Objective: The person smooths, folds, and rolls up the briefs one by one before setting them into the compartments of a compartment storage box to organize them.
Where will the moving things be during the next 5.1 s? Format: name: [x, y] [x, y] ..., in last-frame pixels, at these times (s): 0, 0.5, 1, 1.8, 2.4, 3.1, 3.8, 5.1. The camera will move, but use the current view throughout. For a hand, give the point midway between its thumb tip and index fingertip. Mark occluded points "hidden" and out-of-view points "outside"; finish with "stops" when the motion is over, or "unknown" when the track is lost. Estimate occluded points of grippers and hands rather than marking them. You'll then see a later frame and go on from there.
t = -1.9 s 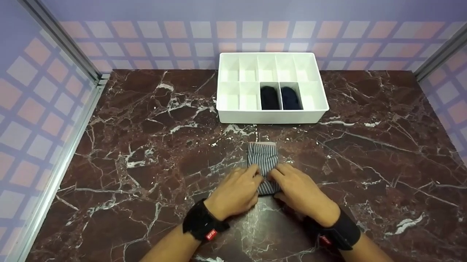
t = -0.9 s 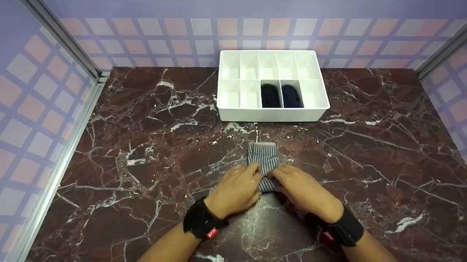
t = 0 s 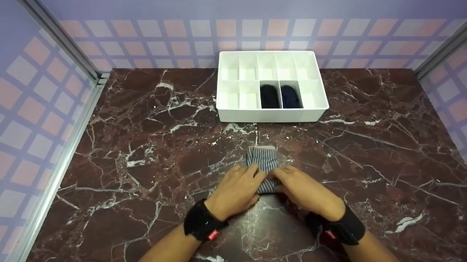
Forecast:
gray striped briefs: [263, 170] [264, 171] [265, 172] [263, 173] [264, 175] [264, 177] [266, 180] [266, 185]

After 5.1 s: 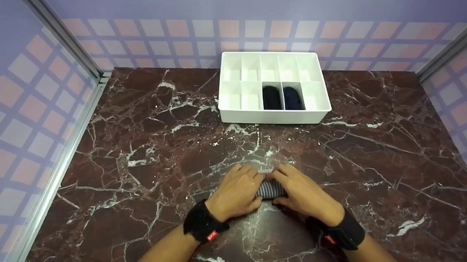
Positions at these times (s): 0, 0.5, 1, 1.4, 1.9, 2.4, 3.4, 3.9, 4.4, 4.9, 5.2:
left hand: [260, 184] [261, 185] [260, 182] [262, 179] [260, 179] [259, 183] [265, 186] [263, 186] [265, 178] [267, 174] [265, 173]
right hand: [267, 188] [267, 184] [268, 183] [269, 177] [268, 182] [267, 186] [267, 183] [266, 181] stops

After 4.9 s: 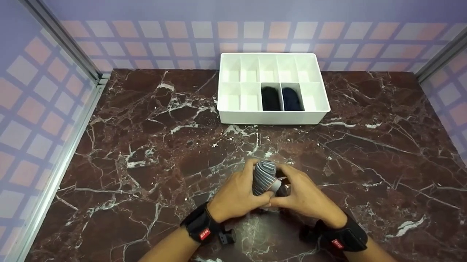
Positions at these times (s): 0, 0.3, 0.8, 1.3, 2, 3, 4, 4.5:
gray striped briefs: [265, 180] [264, 180] [265, 182] [268, 184] [268, 175] [270, 142] [262, 107] [259, 98]
left hand: [266, 175] [264, 174] [265, 172] [265, 172] [256, 160] [255, 167] stops
right hand: [264, 182] [263, 182] [263, 179] [266, 177] [267, 170] [267, 137] [257, 109] [253, 95]

